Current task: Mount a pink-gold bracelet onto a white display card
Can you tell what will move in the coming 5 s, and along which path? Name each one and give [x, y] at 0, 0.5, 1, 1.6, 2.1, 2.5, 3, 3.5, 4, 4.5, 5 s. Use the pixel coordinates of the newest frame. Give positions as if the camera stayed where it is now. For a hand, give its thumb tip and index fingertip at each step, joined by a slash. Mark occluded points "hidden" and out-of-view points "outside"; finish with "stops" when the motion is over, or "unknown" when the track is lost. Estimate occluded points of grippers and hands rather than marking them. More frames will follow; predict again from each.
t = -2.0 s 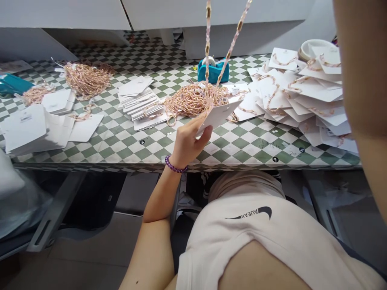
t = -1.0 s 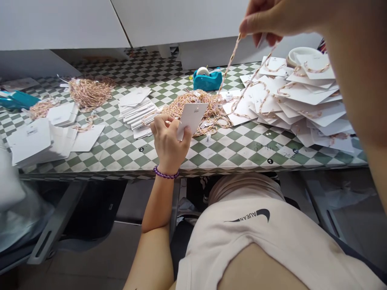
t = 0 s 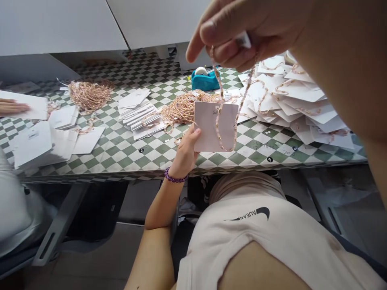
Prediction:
white display card: [216, 126] [213, 126] [219, 128] [226, 133] [241, 143] [243, 153] [247, 156] [247, 151] [228, 131] [228, 129] [230, 127]
pink-gold beaded bracelet: [229, 109] [218, 97] [218, 110] [225, 135] [235, 152] [237, 162] [240, 165] [242, 164] [230, 145] stops
left hand: [201, 127]/[208, 123] [209, 132]/[208, 124] [207, 129]/[212, 125] [216, 133]/[221, 126] [226, 141]/[235, 130] [221, 144]/[239, 141] [226, 148]/[235, 154] [229, 145]/[225, 145] [209, 131]/[211, 126] [213, 137]/[212, 121] [213, 138]/[213, 121]
right hand: [192, 36]/[188, 60] [216, 36]/[195, 36] [186, 23]/[174, 45] [214, 84]/[215, 79] [239, 136]/[240, 121] [244, 150]/[248, 139] [248, 156]/[254, 146] [249, 150]/[254, 141] [264, 125]/[270, 107] [255, 127]/[260, 113] [252, 125]/[254, 113]

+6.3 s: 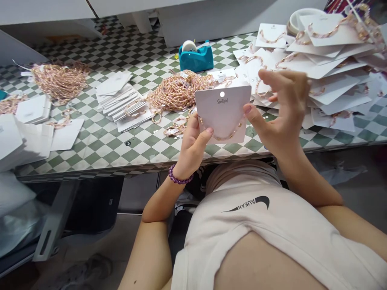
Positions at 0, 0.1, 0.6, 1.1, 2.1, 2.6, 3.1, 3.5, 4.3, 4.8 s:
white display card: [223, 115] [230, 118] [281, 131] [263, 126] [227, 134] [223, 151] [230, 151] [230, 148] stops
pink-gold beaded bracelet: [223, 136] [228, 139] [238, 134] [229, 137] [227, 134] [221, 151] [227, 148] [225, 149] [226, 148] [222, 148]
left hand: [211, 128]/[211, 110] [216, 133]/[216, 112] [193, 116]/[206, 112] [206, 139]/[224, 142] [221, 123]/[219, 114] [212, 142]/[200, 133] [229, 159]/[229, 136] [230, 155]/[223, 142] [222, 150]/[223, 146] [226, 152]/[220, 142]
right hand: [242, 108]/[249, 80] [238, 111]/[240, 74] [287, 115]/[291, 132] [267, 118]/[272, 118] [248, 96]/[242, 98] [233, 153]/[233, 151] [238, 153]/[235, 152] [237, 154]/[233, 148] [230, 150]/[228, 144] [230, 149]/[226, 149]

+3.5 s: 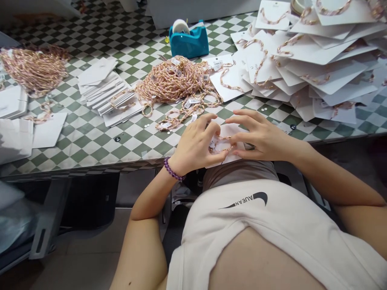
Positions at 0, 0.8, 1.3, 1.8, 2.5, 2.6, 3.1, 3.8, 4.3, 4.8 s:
left hand: [227, 150]/[219, 137] [218, 145]/[219, 142] [222, 147]/[215, 137] [225, 147]/[220, 135] [220, 144]/[215, 144] stops
right hand: [234, 150]/[229, 143] [227, 145]/[224, 139] [226, 145]/[222, 144] [226, 145]/[223, 139] [228, 147]/[225, 142] [228, 146]/[224, 142] [228, 139]/[222, 137] [187, 23]/[197, 28] [195, 15]/[200, 23] unknown

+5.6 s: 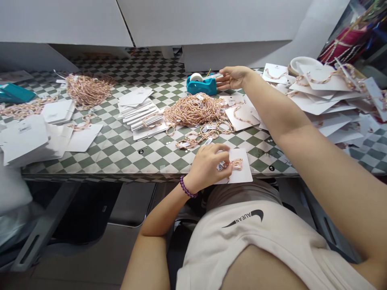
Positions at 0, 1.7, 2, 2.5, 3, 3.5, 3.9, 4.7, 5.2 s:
pink-gold beaded bracelet: [233, 164] [233, 163] [234, 164] [230, 167] [229, 167] [231, 167] [231, 167] [231, 172] [234, 169]
strip of white tape: [213, 77] hidden [242, 147] [242, 164] [242, 166] [241, 168] [241, 170] [235, 157] [234, 158]

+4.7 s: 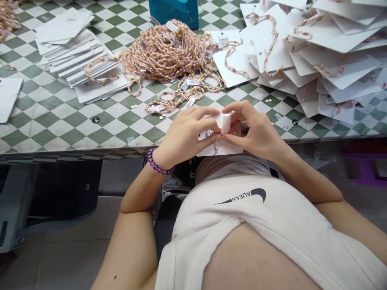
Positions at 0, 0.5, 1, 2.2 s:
right hand: [222, 134]/[223, 116] [226, 128]/[224, 114] [222, 128]/[221, 108] [223, 149]/[218, 131]

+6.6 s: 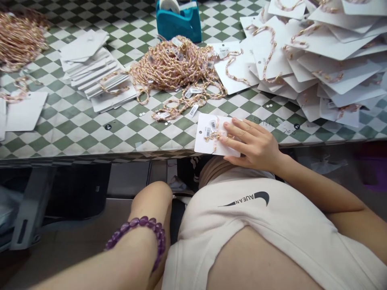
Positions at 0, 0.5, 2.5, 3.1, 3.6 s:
white display card: [218, 135] [217, 134] [226, 110] [226, 112] [218, 103]
pink-gold beaded bracelet: [216, 135] [215, 134] [228, 128] [227, 130] [221, 126]

